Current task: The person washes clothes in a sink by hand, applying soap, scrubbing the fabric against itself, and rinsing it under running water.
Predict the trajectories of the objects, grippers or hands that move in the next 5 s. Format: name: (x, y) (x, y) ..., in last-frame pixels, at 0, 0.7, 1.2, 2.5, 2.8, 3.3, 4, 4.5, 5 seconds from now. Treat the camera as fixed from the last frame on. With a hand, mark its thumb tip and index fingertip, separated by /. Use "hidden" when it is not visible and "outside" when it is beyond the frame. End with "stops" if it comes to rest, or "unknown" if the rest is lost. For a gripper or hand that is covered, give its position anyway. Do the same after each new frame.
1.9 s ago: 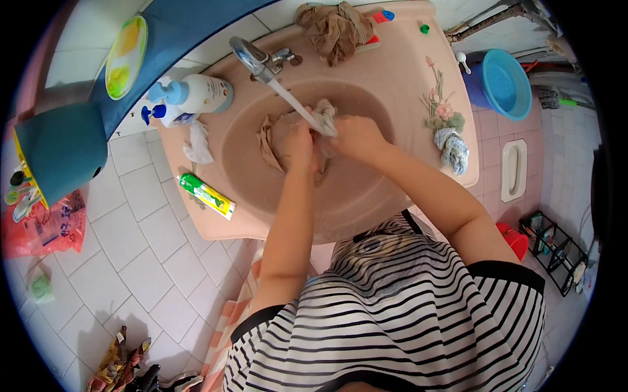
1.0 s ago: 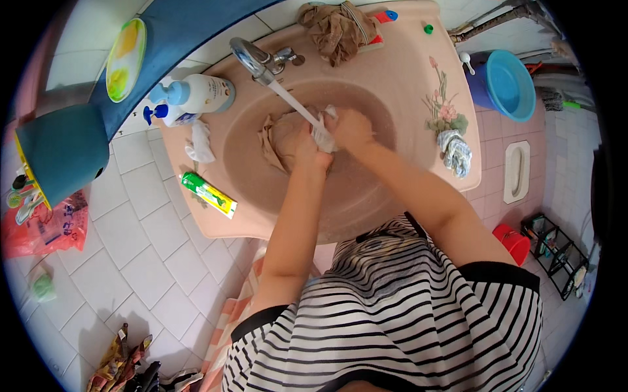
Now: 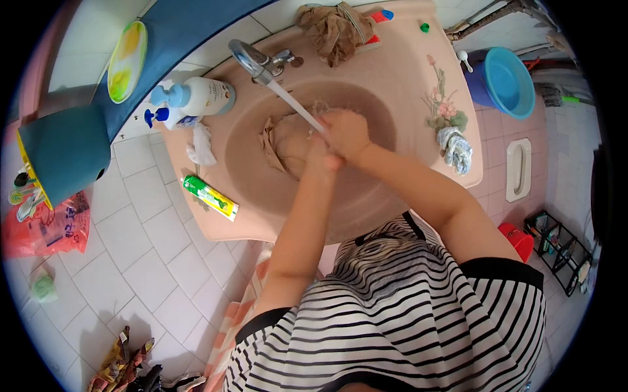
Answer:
small white cloth: (323, 129) (330, 138) (316, 149) (318, 125) (318, 140) (319, 135) (323, 125) (316, 152) (312, 146)
left hand: (321, 115)/(336, 111) (306, 118)/(328, 112) (322, 111)/(335, 112) (279, 125)/(305, 118) (308, 122)/(333, 121) (305, 122)/(316, 122) (292, 117)/(312, 102) (313, 108)/(332, 108) (302, 121)/(315, 116)
right hand: (317, 121)/(323, 126) (319, 112)/(331, 113) (313, 176)/(314, 166) (310, 132)/(312, 117) (303, 150)/(308, 139) (297, 166)/(304, 160) (329, 109)/(332, 108) (309, 182)/(312, 171) (301, 151)/(307, 141)

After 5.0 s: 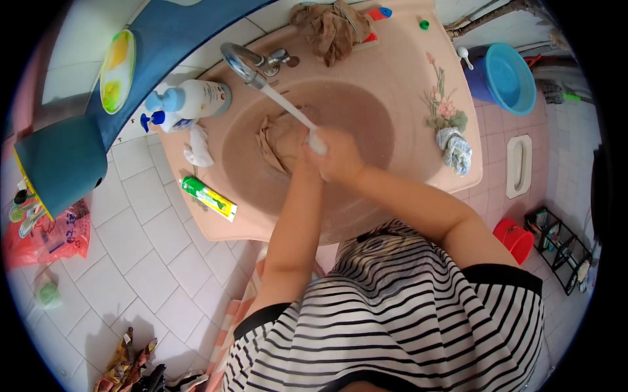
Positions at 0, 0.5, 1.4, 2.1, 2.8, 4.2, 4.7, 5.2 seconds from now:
small white cloth: (317, 142) (304, 130) (326, 139) (328, 134) (344, 137) (342, 138) (338, 133) (341, 142)
left hand: (307, 116)/(321, 112) (277, 112)/(298, 101) (316, 117)/(332, 115) (316, 112)/(331, 109) (333, 114)/(343, 114) (332, 115)/(348, 112) (318, 114)/(335, 109) (329, 114)/(346, 109)
right hand: (306, 148)/(312, 137) (314, 144)/(308, 111) (325, 147)/(329, 135) (319, 160)/(318, 147) (336, 108)/(339, 114) (334, 107)/(337, 112) (333, 104)/(335, 105) (329, 119)/(333, 119)

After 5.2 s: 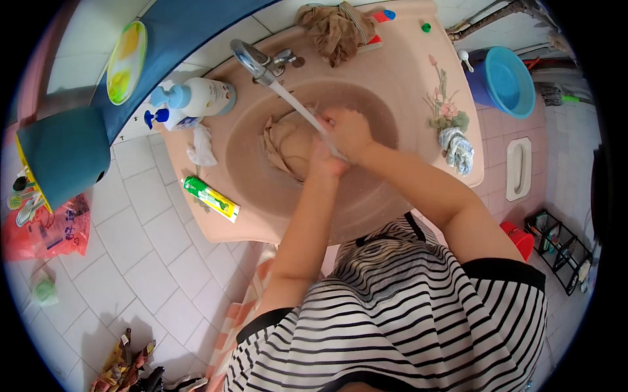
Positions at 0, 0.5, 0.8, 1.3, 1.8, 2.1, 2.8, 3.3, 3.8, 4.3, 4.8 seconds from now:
small white cloth: (334, 147) (321, 123) (324, 141) (319, 136) (318, 153) (313, 158) (301, 169) (287, 187) (311, 171) (316, 177) (454, 174)
left hand: (320, 119)/(337, 113) (297, 134)/(322, 131) (299, 108)/(329, 117) (328, 140)/(332, 124) (335, 153)/(331, 149) (328, 165)/(327, 162) (315, 177)/(313, 182) (300, 191)/(297, 199) (316, 182)/(307, 176) (320, 197)/(307, 175) (451, 164)/(441, 146)
right hand: (320, 125)/(324, 124) (315, 127)/(309, 104) (339, 170)/(314, 166) (316, 119)/(305, 107) (329, 143)/(306, 132) (336, 154)/(336, 149) (290, 59)/(297, 81) (302, 138)/(283, 125) (320, 177)/(319, 171) (317, 196)/(311, 158) (458, 184)/(472, 163)

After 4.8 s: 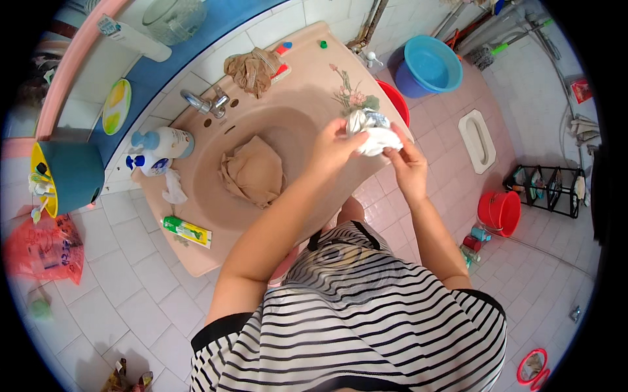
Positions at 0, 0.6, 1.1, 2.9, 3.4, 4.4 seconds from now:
small white cloth: (379, 142) (368, 134) stops
beige padded bra: (252, 171) (256, 167) (256, 170) (214, 190) (203, 196) (194, 195)
left hand: (365, 130)/(359, 125) (284, 187)/(253, 163) (262, 170)/(265, 170) (228, 189)/(224, 176) (192, 203)/(199, 180) (197, 200)/(197, 175)
right hand: (385, 148)/(391, 127) (341, 162)/(334, 140) (268, 169)/(264, 133) (123, 96)/(114, 95) (106, 98)/(110, 91) (205, 203)/(193, 202)

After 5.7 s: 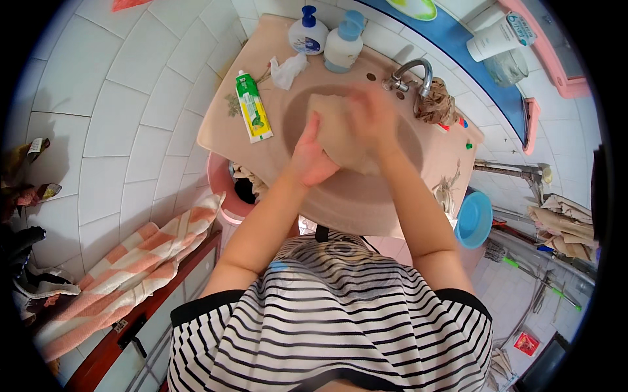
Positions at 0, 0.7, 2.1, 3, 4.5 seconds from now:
beige padded bra: (341, 132) (349, 124) (332, 117) (336, 116) (354, 127)
left hand: (322, 113)/(353, 110) (312, 124)/(325, 106) (309, 113)/(337, 106) (310, 99)/(325, 85) (311, 117)/(335, 111)
right hand: (348, 106)/(345, 99) (317, 143)/(308, 128) (328, 111)/(327, 94) (351, 138)/(348, 126) (323, 148)/(317, 130)

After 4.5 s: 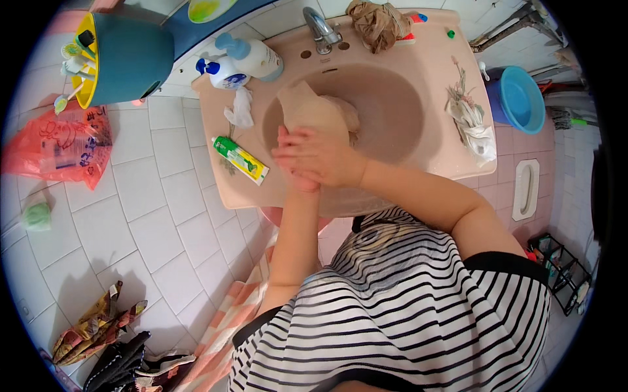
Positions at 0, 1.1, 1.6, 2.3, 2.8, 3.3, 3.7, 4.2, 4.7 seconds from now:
beige padded bra: (315, 121) (316, 116) (316, 130) (338, 125) (324, 121) (320, 132) (321, 137) (356, 108) (342, 106)
left hand: (279, 139)/(288, 121) (281, 128)/(301, 108) (285, 125)/(308, 107) (358, 148)/(348, 132) (315, 121)/(324, 118) (295, 118)/(312, 105) (277, 122)/(298, 105) (324, 118)/(345, 126) (324, 130)/(336, 119)
right hand: (299, 161)/(282, 151) (301, 137)/(288, 126) (304, 117)/(290, 107) (337, 118)/(342, 119) (330, 145)/(327, 144) (317, 114)/(308, 102) (332, 133)/(328, 133) (345, 136)/(340, 132) (322, 143)/(313, 135)

